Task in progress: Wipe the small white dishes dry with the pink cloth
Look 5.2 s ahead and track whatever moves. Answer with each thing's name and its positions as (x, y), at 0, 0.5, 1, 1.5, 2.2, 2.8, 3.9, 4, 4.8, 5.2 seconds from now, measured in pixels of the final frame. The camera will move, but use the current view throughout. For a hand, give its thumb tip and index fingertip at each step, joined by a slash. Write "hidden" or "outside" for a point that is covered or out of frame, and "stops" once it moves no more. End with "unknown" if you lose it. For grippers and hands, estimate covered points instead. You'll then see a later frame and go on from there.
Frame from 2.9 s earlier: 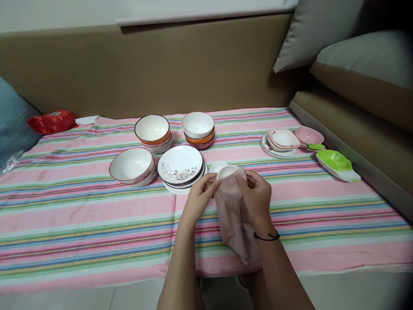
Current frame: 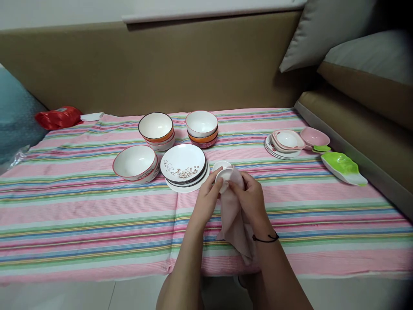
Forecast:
left hand: (224, 178)/(225, 169) (224, 180)/(221, 165) (227, 181)/(231, 178) (221, 178)/(228, 179) (222, 180)/(228, 178) (220, 180)/(227, 182) (219, 178)/(226, 177) stops
right hand: (230, 180)/(230, 173) (228, 179)/(231, 180) (231, 177)/(234, 184) (224, 188)/(229, 183) (234, 182)/(229, 182) (219, 189)/(229, 187) (235, 182)/(227, 177) (235, 183)/(227, 173) (223, 182)/(231, 180) (230, 188)/(226, 174)

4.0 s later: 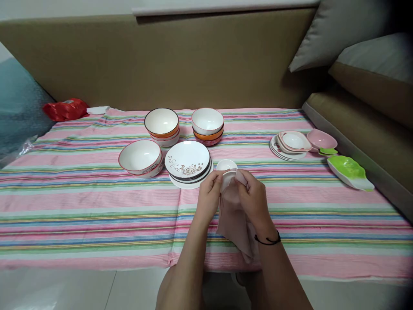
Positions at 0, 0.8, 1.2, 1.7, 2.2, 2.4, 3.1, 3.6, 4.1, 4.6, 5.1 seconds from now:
small white dish: (231, 179) (234, 177) (231, 179) (234, 179) (230, 180) (229, 179) (230, 177) (234, 175) (234, 170) (241, 174) (240, 173)
left hand: (223, 175)/(230, 174) (227, 175)/(234, 173) (224, 174)/(231, 173) (226, 175)/(233, 173) (231, 183)/(234, 175) (228, 182)/(230, 172) (227, 175)/(229, 171) (233, 177)/(235, 169) (225, 172)/(227, 164) (230, 177)/(234, 169) (229, 175)/(231, 165)
right hand: (240, 181)/(232, 171) (227, 180)/(235, 178) (234, 186)/(231, 171) (240, 179)/(236, 173) (233, 178)/(240, 177) (232, 181)/(236, 177) (235, 177)/(242, 171) (237, 173)/(242, 175) (232, 175)/(240, 177) (238, 173)/(244, 182) (233, 175)/(241, 177)

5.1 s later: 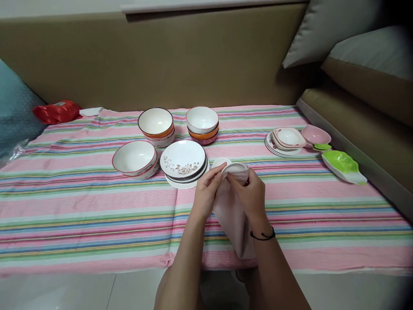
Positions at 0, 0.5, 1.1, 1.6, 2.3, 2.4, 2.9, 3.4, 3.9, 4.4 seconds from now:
left hand: (223, 174)/(226, 164) (224, 176)/(226, 166) (220, 175)/(222, 164) (222, 174)/(224, 164) (227, 175)/(230, 165) (227, 176)/(229, 165) (226, 176)/(225, 163) (232, 179)/(230, 166) (227, 177)/(225, 163) (228, 178)/(224, 165)
right hand: (228, 174)/(236, 176) (239, 170)/(243, 183) (235, 175)/(239, 182) (230, 176)/(235, 177) (235, 171)/(237, 176) (239, 170)/(239, 178) (237, 171)/(239, 178) (231, 174)/(235, 171) (234, 172)/(236, 174) (235, 173)/(237, 172)

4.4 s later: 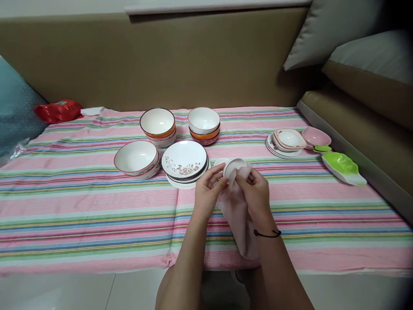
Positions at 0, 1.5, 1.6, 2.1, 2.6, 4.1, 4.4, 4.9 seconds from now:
small white dish: (235, 169) (232, 180) (231, 179) (230, 169) (236, 171) (232, 172) (228, 174) (233, 173)
left hand: (230, 179)/(226, 165) (225, 176)/(228, 168) (224, 174)/(227, 165) (225, 174)/(220, 171) (228, 176)/(225, 172) (221, 177)/(224, 171) (217, 176)/(220, 172) (220, 175)/(221, 168)
right hand: (236, 173)/(239, 173) (236, 175)/(239, 183) (235, 175)/(239, 185) (235, 174)/(236, 171) (240, 172)/(240, 176) (238, 172)/(241, 178) (234, 174)/(241, 185) (226, 178)/(230, 178)

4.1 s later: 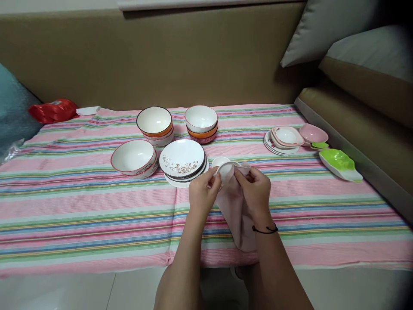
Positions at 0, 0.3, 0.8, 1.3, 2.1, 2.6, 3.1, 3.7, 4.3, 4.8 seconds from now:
left hand: (218, 175)/(222, 169) (214, 174)/(217, 170) (218, 174)/(218, 166) (219, 172)/(221, 165) (222, 179)/(227, 181) (227, 177)/(223, 169) (219, 170)/(225, 166) (222, 173)/(223, 171) (215, 175)/(216, 176) (226, 177)/(228, 170)
right hand: (235, 170)/(239, 176) (231, 172)/(238, 183) (224, 176)/(227, 176) (238, 170)/(239, 174) (236, 172)/(235, 169) (234, 172)/(235, 164) (232, 172)/(234, 179) (231, 173)/(233, 168) (231, 173)/(230, 173) (234, 172)/(235, 167)

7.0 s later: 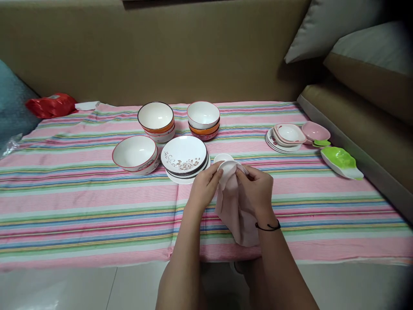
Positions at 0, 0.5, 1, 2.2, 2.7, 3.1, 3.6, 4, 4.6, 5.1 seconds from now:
small white dish: (229, 171) (226, 174) (230, 172) (229, 177) (225, 177) (228, 179) stops
left hand: (222, 170)/(229, 165) (223, 172)/(226, 169) (221, 171)/(222, 179) (226, 172)/(223, 160) (221, 170)/(221, 171) (226, 172)/(220, 169) (225, 168)/(229, 165) (223, 171)/(224, 161) (225, 171)/(229, 169) (224, 171)/(230, 167)
right hand: (238, 169)/(235, 173) (231, 172)/(230, 177) (233, 171)/(237, 160) (233, 172)/(231, 161) (233, 171)/(232, 161) (233, 171)/(234, 177) (233, 170)/(232, 167) (236, 169)/(234, 162) (241, 169)/(237, 159) (238, 169)/(235, 163)

